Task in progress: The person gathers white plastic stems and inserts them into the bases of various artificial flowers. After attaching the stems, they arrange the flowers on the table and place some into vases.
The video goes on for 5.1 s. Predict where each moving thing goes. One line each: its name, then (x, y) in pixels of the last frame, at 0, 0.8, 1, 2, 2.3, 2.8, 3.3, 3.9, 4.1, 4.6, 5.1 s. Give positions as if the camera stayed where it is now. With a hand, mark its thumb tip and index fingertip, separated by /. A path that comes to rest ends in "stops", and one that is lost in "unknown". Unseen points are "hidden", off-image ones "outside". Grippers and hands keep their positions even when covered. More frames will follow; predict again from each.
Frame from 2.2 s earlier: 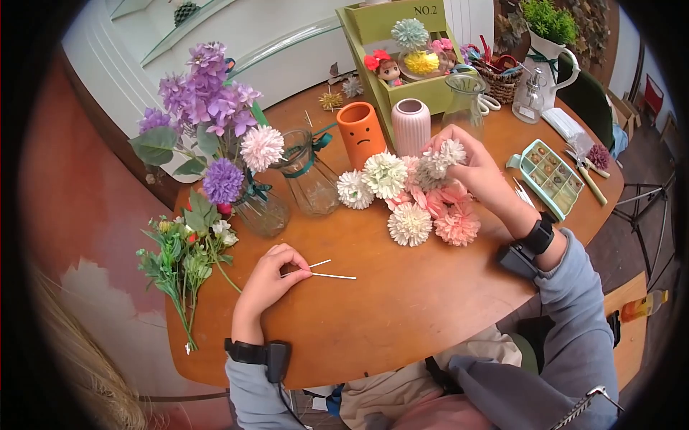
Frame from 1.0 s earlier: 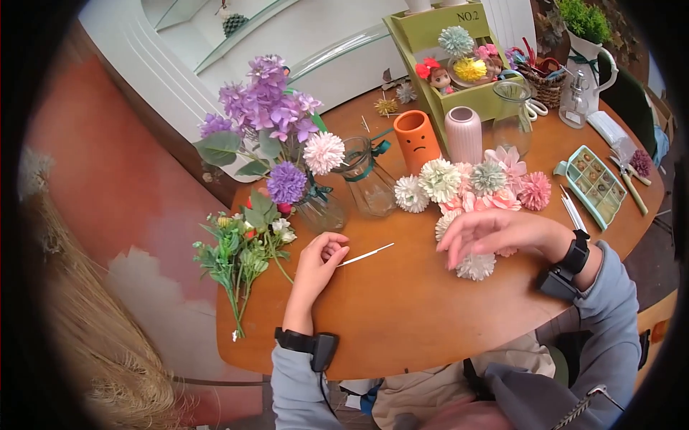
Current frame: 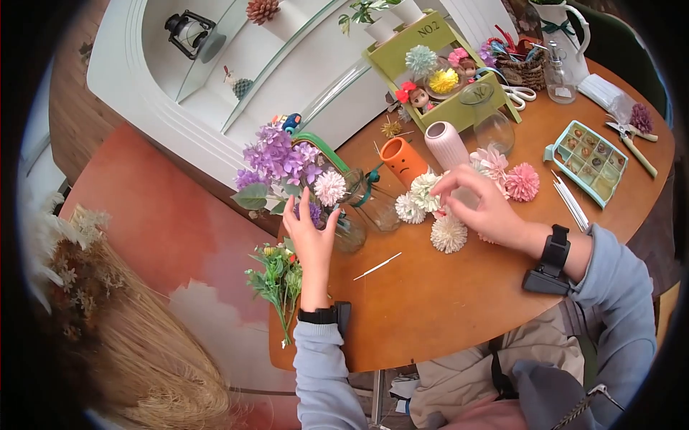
purple pompom flower: (311, 215) hidden hidden (440, 242) hidden hidden hidden (393, 247) (385, 249) stops
pale pink pompom flower: (329, 187) (331, 186) (317, 186) (467, 220) (458, 237) (381, 206) (385, 209) (408, 237) stops
left hand: (334, 212)/(306, 191) (319, 200)/(320, 187) (305, 199)/(306, 193) (470, 232)/(466, 191) (454, 245)/(460, 215) (374, 191)/(387, 200) (390, 202)/(384, 202) (399, 243)/(399, 208) (372, 228)/(366, 199) (304, 196)/(258, 210) (312, 194)/(272, 196)
right hand: (452, 203)/(440, 196) (448, 218)/(441, 224) (449, 217)/(441, 223) (445, 254)/(458, 262) (437, 260)/(447, 273) (431, 259)/(443, 274) (457, 180)/(453, 146) (449, 201)/(441, 199) (447, 213)/(438, 216) (446, 215)/(440, 223) (447, 217)/(439, 223)

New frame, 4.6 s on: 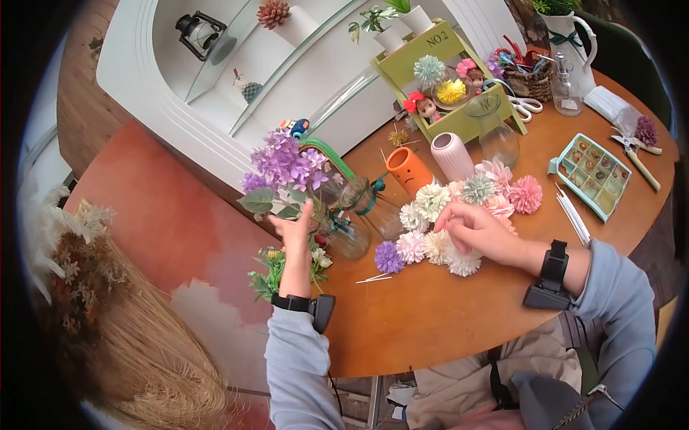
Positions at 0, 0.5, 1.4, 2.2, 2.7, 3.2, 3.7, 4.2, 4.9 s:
purple pompom flower: (389, 257) (389, 257) (389, 257) (388, 258) (379, 256) (416, 267) (414, 261) (420, 270) (428, 272)
purple hydrangea bunch with leaves: (283, 172) (284, 172) (284, 244) stops
white plastic stem: hidden hidden hidden hidden (486, 215) (486, 215) (475, 217) (438, 271) (421, 268)
white plastic stem: hidden hidden hidden hidden (489, 210) (489, 210) (481, 214) (445, 264) (459, 251)
left hand: (310, 202)/(264, 214) (318, 200)/(278, 200) (288, 276)/(265, 266) (401, 275)/(399, 244) (385, 253)/(383, 234) (414, 278)/(413, 246) (409, 264)/(409, 247) (418, 274)/(413, 256) (427, 288)/(423, 261)
right hand: (448, 227)/(443, 234) (449, 228)/(442, 234) (448, 230)/(441, 236) (446, 230)/(440, 237) (438, 249)/(423, 240) (436, 269)/(421, 249) (468, 218)/(472, 212) (440, 266)/(442, 268) (443, 269)/(452, 268)

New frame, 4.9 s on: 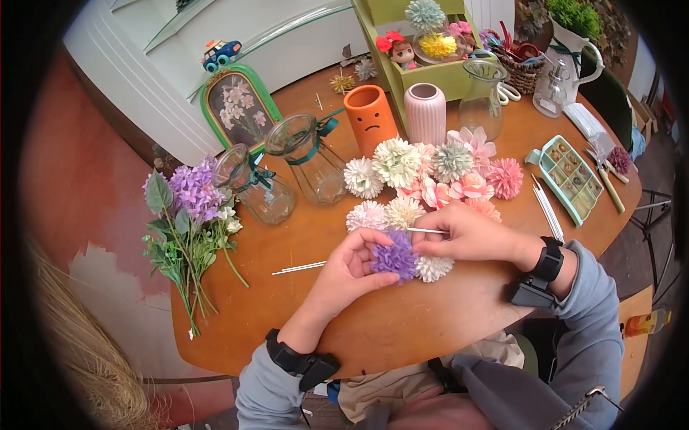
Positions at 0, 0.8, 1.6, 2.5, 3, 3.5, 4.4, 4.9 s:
white pompom flower: (434, 264) (434, 264) (434, 264) (434, 264) (434, 264) (434, 264) (410, 264) (411, 288)
purple pompom flower: (394, 256) (308, 232) (305, 218) stops
white plastic stem: (305, 266) (305, 266) (323, 249) (376, 258) (379, 260) (380, 260) (398, 259) (398, 259)
white plastic stem: (377, 248) (349, 240) (340, 234) stops
white plastic stem: (426, 230) (422, 207) (425, 198) (406, 251) (405, 252) (405, 253) (428, 227) (424, 246)
left hand: (394, 278)/(388, 241) (301, 239)/(290, 208) (317, 255)/(312, 252) (361, 260)/(378, 253) (360, 262)/(378, 254) (360, 263)/(380, 255) (365, 258)/(372, 246) (399, 302)/(402, 270)
right hand: (417, 253)/(424, 252) (422, 213)/(411, 240) (429, 199)/(430, 220) (420, 255)/(399, 252) (421, 255)/(397, 255) (422, 257)/(398, 256) (431, 258)/(423, 250) (428, 271)/(418, 272)

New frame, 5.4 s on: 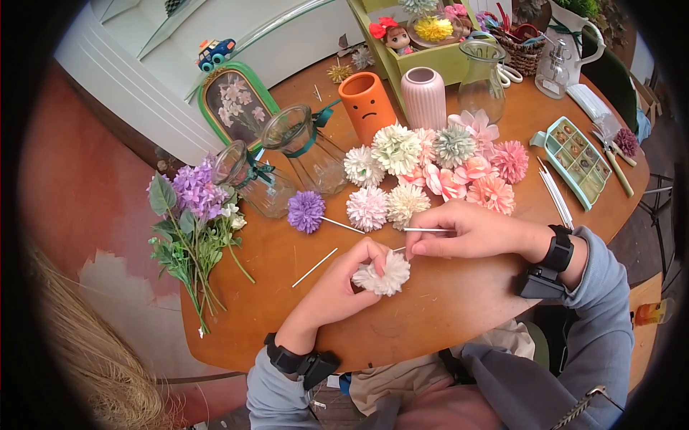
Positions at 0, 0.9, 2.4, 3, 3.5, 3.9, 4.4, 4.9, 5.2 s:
white pompom flower: (382, 273) (391, 267) (392, 277) (385, 275) (386, 276) (387, 275) (285, 226) (283, 276) (283, 276)
white plastic stem: (426, 229) (408, 266) (405, 271) (405, 265) (405, 266) (406, 265) (324, 220) (328, 263) hidden
left hand: (387, 289)/(386, 273) (389, 276)/(403, 266) (402, 276)/(399, 269) (397, 273)/(394, 267) (400, 274)/(395, 267) (400, 273)/(395, 265) (298, 231)/(295, 222) (309, 236)/(302, 220) (363, 270)/(366, 255)
right hand: (417, 254)/(415, 253) (423, 267)/(424, 275) (419, 269)/(420, 270) (418, 265)/(421, 263) (415, 267)/(417, 265) (414, 266)/(417, 264) (420, 212)/(409, 218) (430, 198)/(411, 180) (429, 229)/(405, 207)

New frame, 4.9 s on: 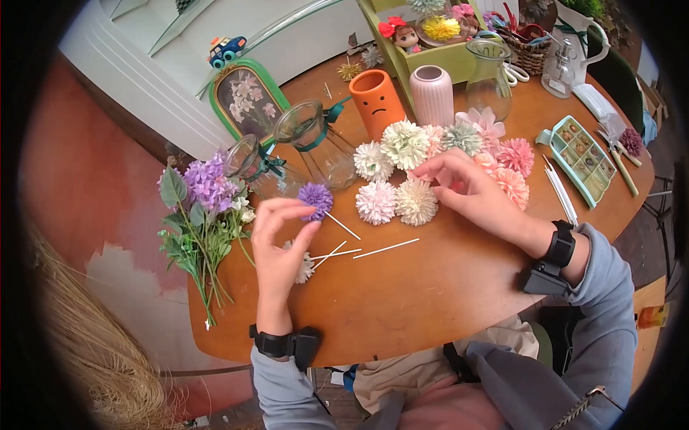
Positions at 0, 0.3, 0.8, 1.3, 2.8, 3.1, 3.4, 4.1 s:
cream pompom flower: (416, 202) (414, 208) (420, 225) (424, 242) (433, 239) (433, 239) (428, 231) (421, 234)
white plastic stem: (385, 248) (385, 248) (393, 271) (391, 261) (394, 247) (395, 247) (391, 241) (390, 246)
left hand: (319, 228)/(312, 212) (371, 262)/(374, 247) (372, 266)/(369, 261) (367, 259)/(365, 255) (368, 252)/(375, 247) (367, 253)/(375, 246) (366, 252)/(375, 243) (370, 257)/(382, 246)
right hand: (438, 192)/(419, 174) (436, 222)/(413, 201) (438, 226)/(431, 213) (423, 229)/(410, 216) (436, 236)/(414, 231) (436, 237)/(414, 232) (436, 233)/(409, 225) (440, 234)/(405, 218)

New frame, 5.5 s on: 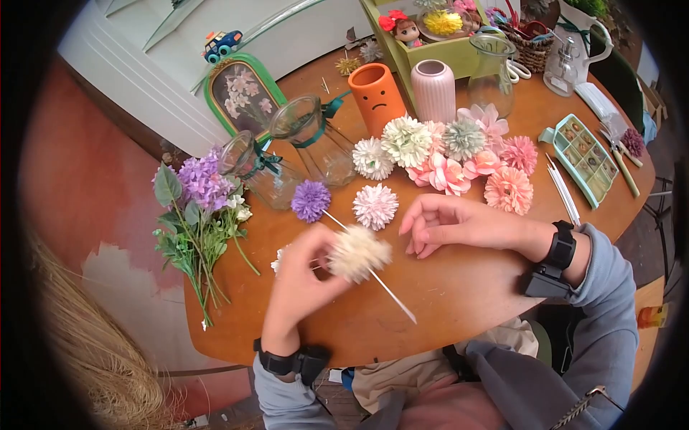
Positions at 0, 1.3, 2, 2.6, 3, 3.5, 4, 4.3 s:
pale pink pompom flower: (376, 206) (376, 206) (376, 206) (376, 206) (376, 206) (412, 221) (419, 214) (418, 228)
cream pompom flower: (358, 254) (301, 229) stops
white plastic stem: (392, 295) (335, 254) (327, 243) stops
white plastic stem: hidden hidden (352, 261) (358, 264) (351, 247) (386, 238) hidden hidden
left hand: (354, 270)/(338, 253) (338, 265)/(330, 250) (350, 266)/(345, 259) (362, 268)/(355, 263) (354, 245)/(351, 241) (379, 238)/(393, 232) (393, 238)/(392, 203) (400, 242)/(396, 207)
right hand: (421, 239)/(405, 234) (420, 232)/(408, 239) (420, 232)/(409, 239) (419, 231)/(409, 238) (425, 216)/(408, 214) (422, 235)/(394, 209) (427, 199)/(413, 208) (419, 207)/(417, 223)

